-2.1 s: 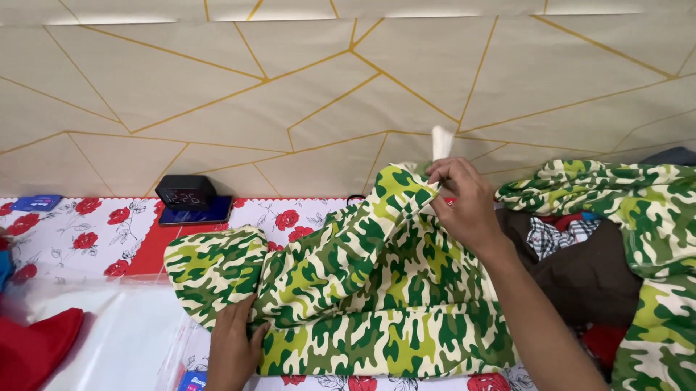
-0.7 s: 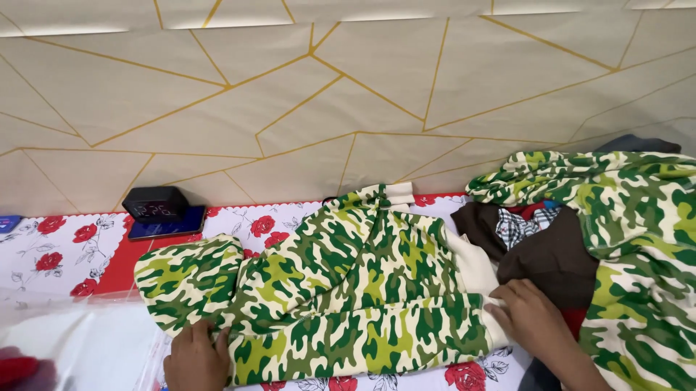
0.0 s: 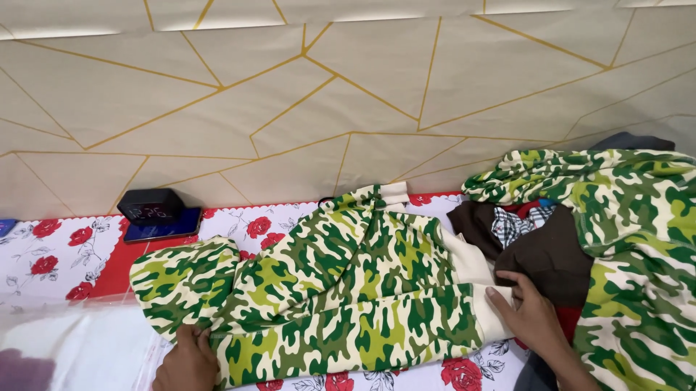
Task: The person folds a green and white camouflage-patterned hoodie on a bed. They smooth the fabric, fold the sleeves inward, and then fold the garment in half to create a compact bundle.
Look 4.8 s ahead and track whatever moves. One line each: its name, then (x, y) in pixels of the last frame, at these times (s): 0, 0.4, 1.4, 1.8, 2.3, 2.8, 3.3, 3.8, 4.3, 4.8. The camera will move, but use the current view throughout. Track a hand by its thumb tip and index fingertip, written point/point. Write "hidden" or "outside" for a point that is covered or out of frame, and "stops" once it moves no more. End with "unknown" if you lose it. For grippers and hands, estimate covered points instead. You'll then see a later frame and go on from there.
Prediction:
right hand: (491, 292)/(499, 277) (515, 315)/(517, 305) (477, 242)/(464, 232) (470, 251)/(459, 237) (465, 242)/(457, 251) (468, 230)/(468, 216) (423, 249)/(425, 224) (407, 267)/(417, 231) (463, 305)/(461, 284) (476, 296)/(480, 290)

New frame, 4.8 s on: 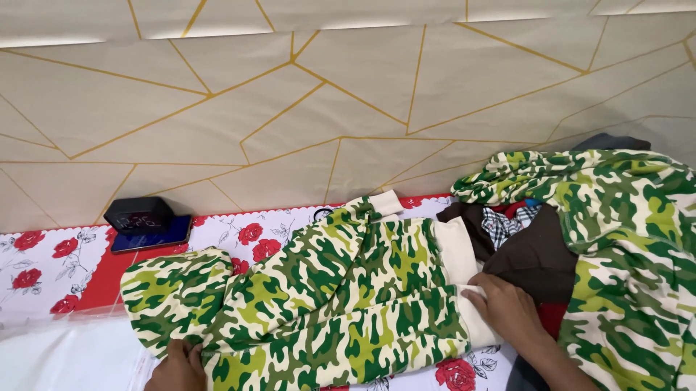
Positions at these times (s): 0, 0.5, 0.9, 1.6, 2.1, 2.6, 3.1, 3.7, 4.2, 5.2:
left hand: (198, 345)/(186, 356) (199, 345)/(188, 355) (200, 345)/(187, 355) (197, 347)/(188, 351) (227, 332)/(198, 310) (235, 328)/(212, 297) (292, 344)/(280, 302) (257, 285)/(252, 268) (260, 281)/(258, 276) (264, 326)/(254, 308)
right hand: (467, 295)/(471, 289) (495, 289)/(487, 287) (473, 287)/(484, 281) (493, 288)/(503, 290) (436, 329)/(435, 283) (430, 323)/(432, 275) (407, 339)/(399, 292) (402, 255)/(398, 240) (375, 216)/(373, 198) (453, 195)/(446, 184)

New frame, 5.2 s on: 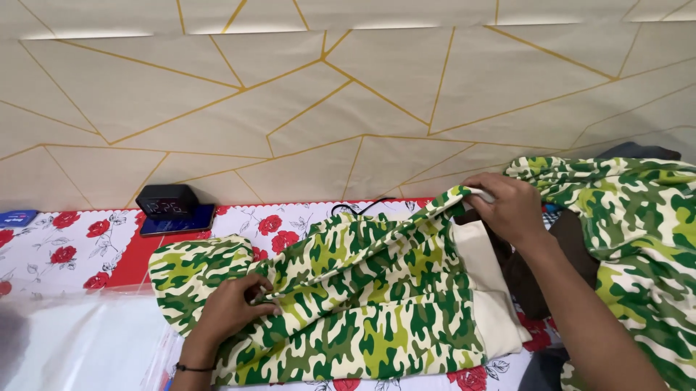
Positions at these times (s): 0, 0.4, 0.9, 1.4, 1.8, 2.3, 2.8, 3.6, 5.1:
left hand: (281, 312)/(272, 294) (224, 303)/(220, 295) (224, 340)/(225, 315) (214, 371)/(221, 342) (198, 364)/(213, 339) (233, 363)/(231, 342) (249, 350)/(241, 321) (329, 332)/(316, 292) (434, 242)/(443, 225)
right hand: (472, 195)/(466, 183) (471, 218)/(463, 210) (493, 272)/(484, 254) (510, 333)/(491, 308) (512, 347)/(493, 320) (495, 322)/(488, 294) (480, 322)/(474, 285) (404, 340)/(401, 292) (442, 324)/(440, 283)

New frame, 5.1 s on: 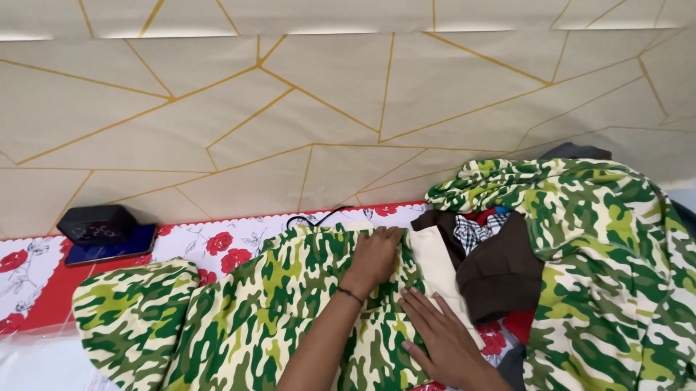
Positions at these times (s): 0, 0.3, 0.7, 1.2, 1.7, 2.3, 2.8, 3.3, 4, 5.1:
green camouflage hoodie with cream cuffs: (288, 315) (280, 309) (281, 305) (279, 302) (282, 303) (289, 312) stops
left hand: (390, 253)/(398, 235) (405, 232)/(402, 233) (404, 234)/(409, 226) (412, 228)/(403, 229) (435, 257)/(427, 223) (386, 260)/(378, 226) (330, 257)/(320, 229) (306, 261)/(288, 237) (283, 260)/(271, 235) (256, 238)/(257, 238)
right hand: (399, 340)/(396, 297) (396, 343)/(396, 296) (402, 339)/(402, 295) (411, 335)/(420, 290) (412, 333)/(422, 288) (412, 334)/(421, 288) (416, 334)/(423, 288) (403, 341)/(405, 293) (409, 336)/(411, 290) (407, 340)/(408, 295)

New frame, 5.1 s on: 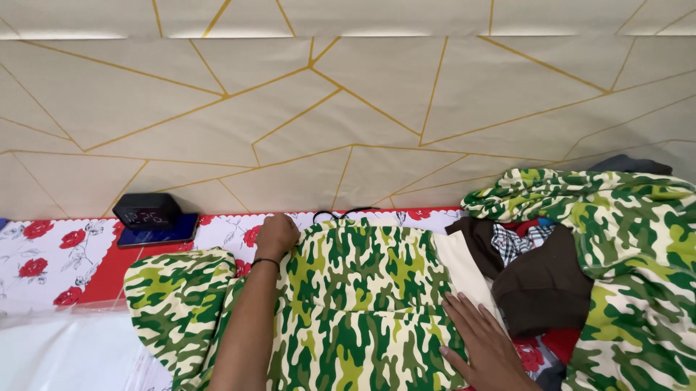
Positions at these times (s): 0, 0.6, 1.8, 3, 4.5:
left hand: (291, 232)/(292, 232) (295, 236)/(291, 239) (266, 227)/(269, 211) (302, 255)/(288, 238) (307, 257)/(292, 237)
right hand: (437, 346)/(440, 300) (437, 347)/(440, 299) (439, 293)/(439, 262) (408, 243)/(413, 228) (421, 242)/(426, 223)

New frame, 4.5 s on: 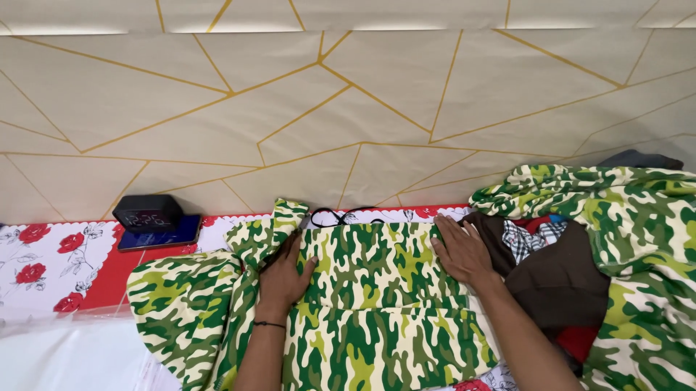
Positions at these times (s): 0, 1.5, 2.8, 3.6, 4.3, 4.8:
green camouflage hoodie with cream cuffs: (328, 308) (330, 309) (337, 324) (335, 322) (337, 326) (334, 328)
left hand: (316, 256)/(299, 236) (289, 236)/(294, 219) (247, 275)/(246, 233) (212, 282)/(201, 261) (224, 287)/(232, 276) (258, 282)/(256, 279)
right hand: (431, 238)/(434, 219) (458, 235)/(457, 225) (481, 244)/(479, 236) (484, 246)/(481, 241) (489, 258)/(484, 256) (478, 274)/(482, 271)

